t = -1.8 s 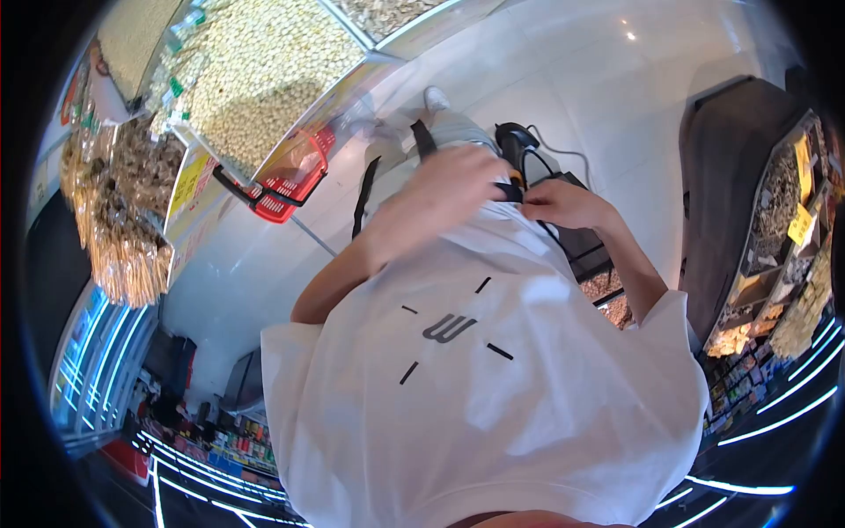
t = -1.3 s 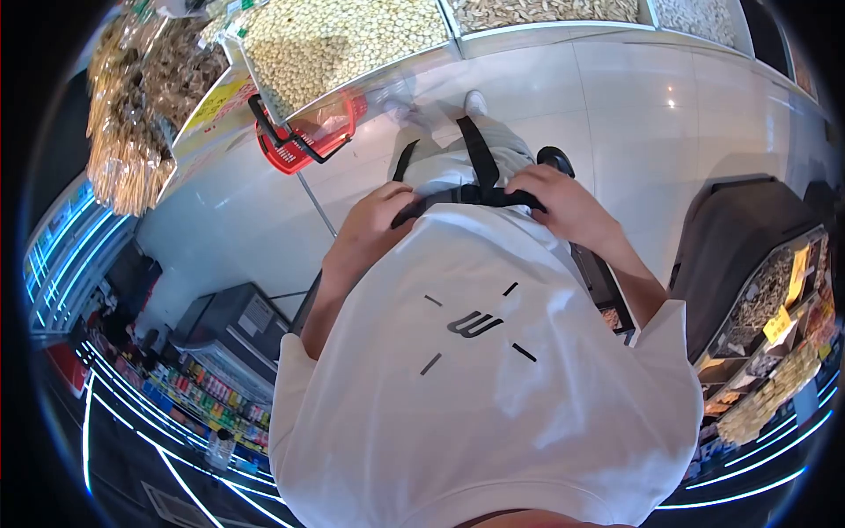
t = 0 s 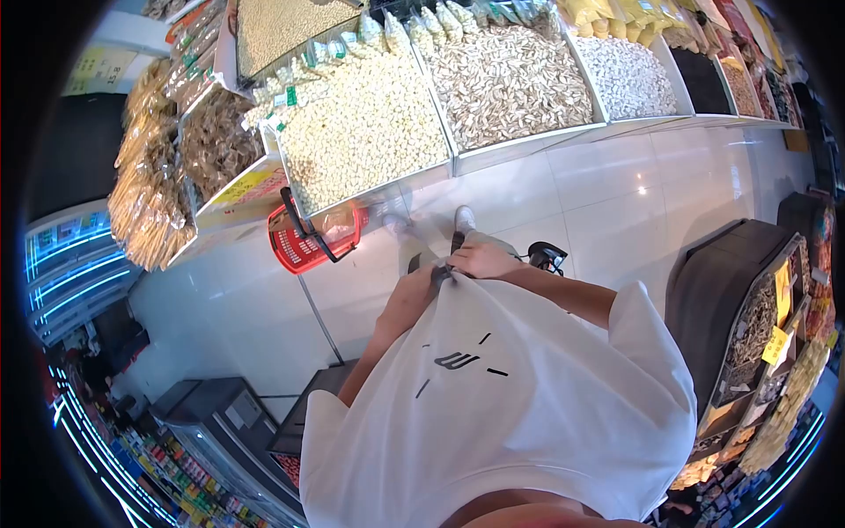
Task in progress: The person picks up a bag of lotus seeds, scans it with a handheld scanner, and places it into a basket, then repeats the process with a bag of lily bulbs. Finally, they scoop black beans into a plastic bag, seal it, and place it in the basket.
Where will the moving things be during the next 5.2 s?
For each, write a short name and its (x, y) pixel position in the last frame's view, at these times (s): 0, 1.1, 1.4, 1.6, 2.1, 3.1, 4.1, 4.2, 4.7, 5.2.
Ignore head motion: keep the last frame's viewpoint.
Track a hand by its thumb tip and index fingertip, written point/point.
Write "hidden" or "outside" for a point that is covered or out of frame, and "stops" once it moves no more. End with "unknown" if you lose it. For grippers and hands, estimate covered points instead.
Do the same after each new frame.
left hand: (437, 281)/(436, 274) (424, 291)/(423, 289) (428, 295)/(425, 285) (430, 301)/(427, 285) (425, 305)/(429, 274) (389, 238)/(402, 231) (383, 44)/(383, 51) (364, 17)/(360, 21) (358, 4)/(347, 13) outside
right hand: (457, 273)/(455, 266) (459, 276)/(462, 272) (459, 269)/(453, 265) (462, 269)/(453, 266) (468, 277)/(457, 279) (424, 233)/(428, 232) (546, 133)/(545, 133) (549, 126)/(547, 126) (560, 112)/(555, 112) (510, 27)/(506, 36)

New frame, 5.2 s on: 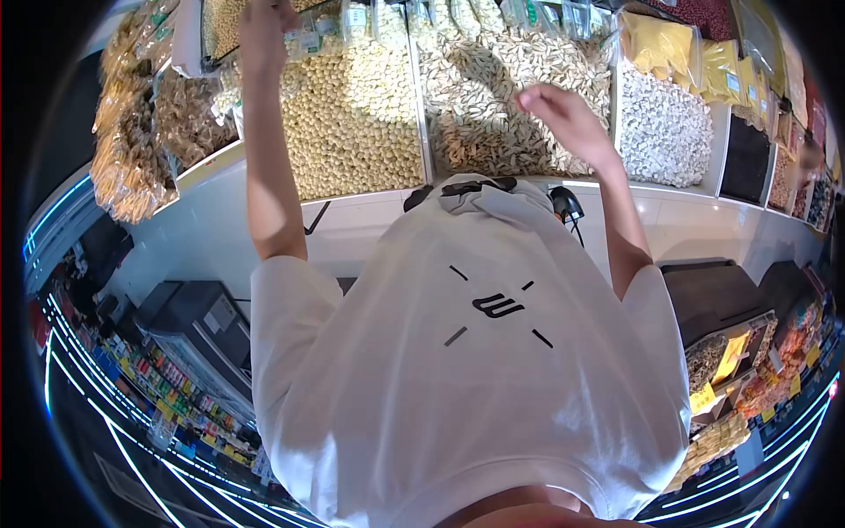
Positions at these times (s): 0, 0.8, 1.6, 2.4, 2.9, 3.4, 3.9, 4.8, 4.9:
metal scoop: outside (647, 1) hidden outside hidden outside outside outside outside
clear plastic zip bag for black beans: outside outside outside (215, 95) outside outside outside outside outside
left hand: outside outside outside (192, 107)/(188, 98) unknown
right hand: (523, 101)/(517, 100) (638, 62)/(614, 67) outside outside unknown

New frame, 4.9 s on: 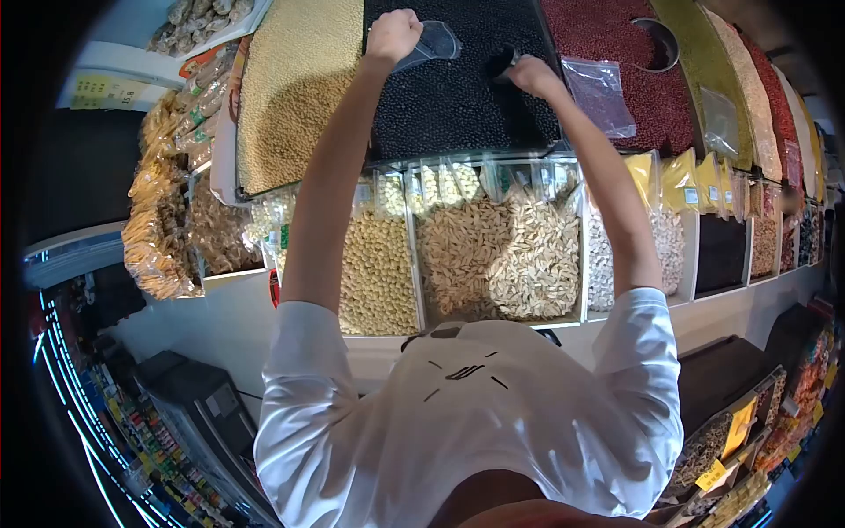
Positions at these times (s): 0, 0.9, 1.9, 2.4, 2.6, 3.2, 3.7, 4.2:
metal scoop: (499, 63) (497, 54) outside outside (200, 19) (528, 247) stops
clear plastic zip bag for black beans: (429, 45) (426, 46) (428, 12) (291, 18) (263, 25) (472, 237) (471, 264) (470, 272)
left hand: (419, 23)/(410, 27) (419, 25)/(413, 28) outside unknown
right hand: (510, 74)/(513, 75) (532, 72)/(534, 86) outside unknown

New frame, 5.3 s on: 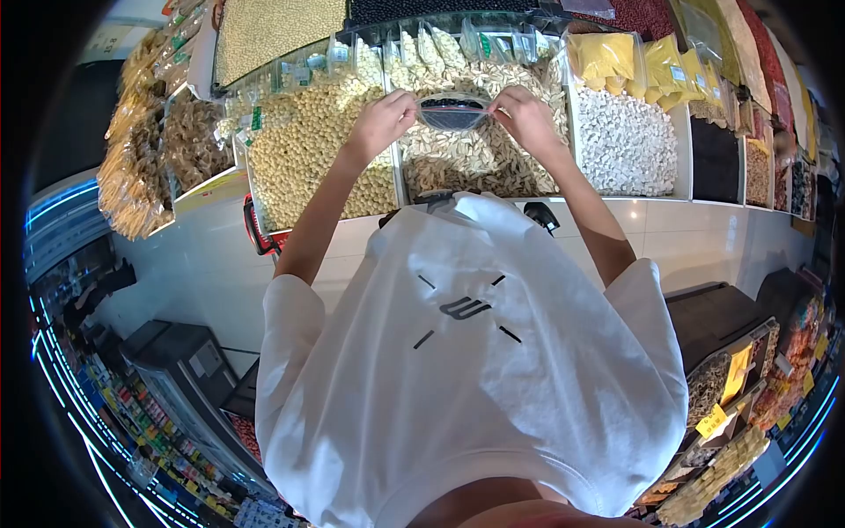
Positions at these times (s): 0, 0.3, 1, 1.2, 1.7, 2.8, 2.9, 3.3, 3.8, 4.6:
clear plastic zip bag for black beans: (452, 112) (451, 107) (480, 125) (477, 120) (470, 119) (452, 123) (453, 128) stops
left hand: (413, 111)/(411, 109) (422, 106)/(420, 95) (480, 110)/(478, 107) (474, 107)/(473, 104) (466, 109)/(464, 100) (442, 116)/(440, 110) (442, 121)/(440, 118) (429, 122)/(428, 117) (457, 120)/(455, 114) (449, 118)/(448, 112)
right hand: (496, 114)/(497, 110) (491, 111)/(492, 106) (490, 113)/(492, 102) (486, 111)/(488, 100) (480, 110)/(482, 101) (461, 112)/(460, 101) (463, 117)/(462, 106) (475, 121)/(477, 105) (472, 118)/(475, 102) (470, 117)/(470, 105)

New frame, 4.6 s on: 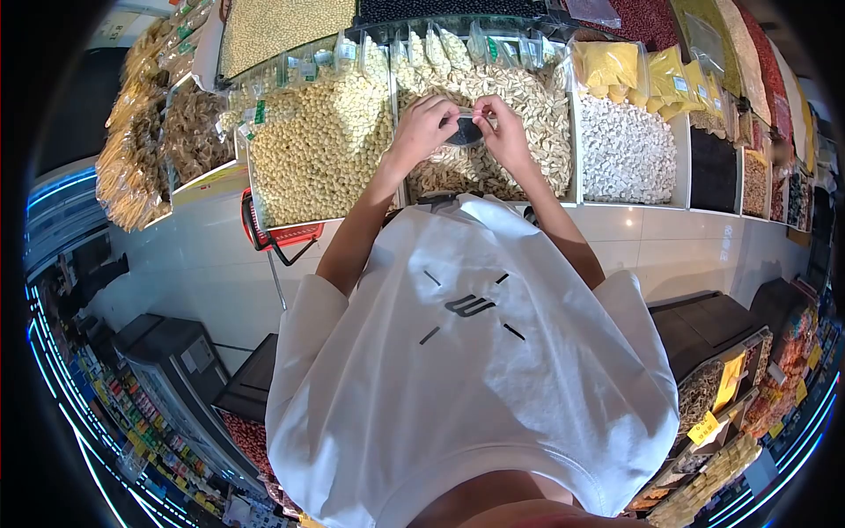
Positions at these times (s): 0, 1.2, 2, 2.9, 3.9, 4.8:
clear plastic zip bag for black beans: (463, 129) (448, 130) (435, 126) (462, 126) (464, 122) (525, 158)
left hand: (456, 119)/(455, 113) (434, 120)/(434, 111) (426, 112)/(426, 109) (423, 112)/(426, 110) (429, 115)/(427, 110) (517, 174)/(502, 123)
right hand: (476, 119)/(477, 107) (454, 115)/(452, 107) (434, 110)/(433, 102) (511, 134)/(507, 122) (506, 114)/(509, 112) (527, 189)/(525, 152)

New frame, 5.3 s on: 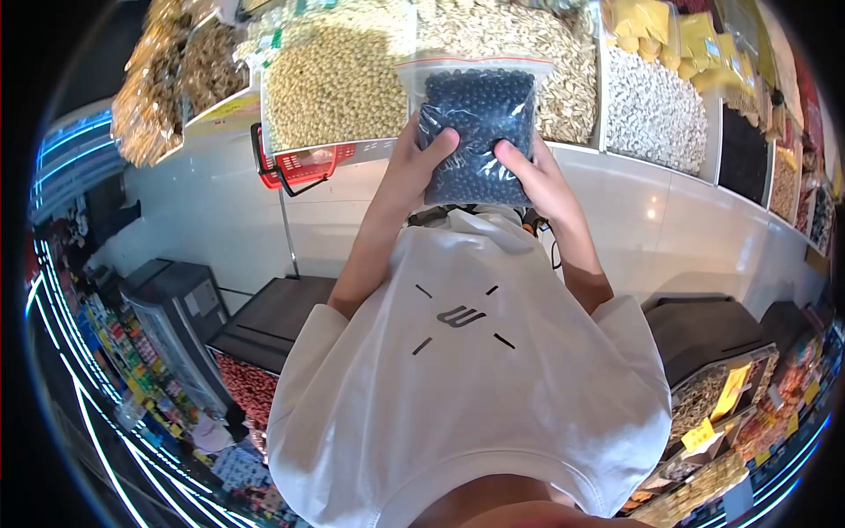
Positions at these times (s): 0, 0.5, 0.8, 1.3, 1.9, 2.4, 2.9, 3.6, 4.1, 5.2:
clear plastic zip bag for black beans: (477, 131) (370, 213) (322, 234) (331, 238) (339, 220) (273, 221) (269, 247) (322, 149) (344, 156) (344, 156)
red shopping basket with black handles: (301, 161) (301, 161) (301, 161) (301, 161) (301, 161) (301, 161) (301, 161) (287, 154) (287, 149) (287, 171)
left hand: (455, 131)/(451, 107) (294, 268)/(291, 235) (270, 289)/(257, 266) (262, 308)/(239, 282) (277, 285)/(262, 257) (206, 253)/(227, 247) (225, 254)/(234, 256) (299, 157)/(302, 160) (317, 167)/(320, 170) (265, 224)/(266, 222)
right hand: (495, 144)/(493, 113) (317, 273)/(320, 244) (291, 307)/(293, 256) (282, 289)/(276, 274) (290, 277)/(294, 253) (254, 242)/(224, 223) (252, 243)/(237, 230) (278, 169)/(277, 174) (283, 167)/(284, 172) (327, 225)/(330, 222)

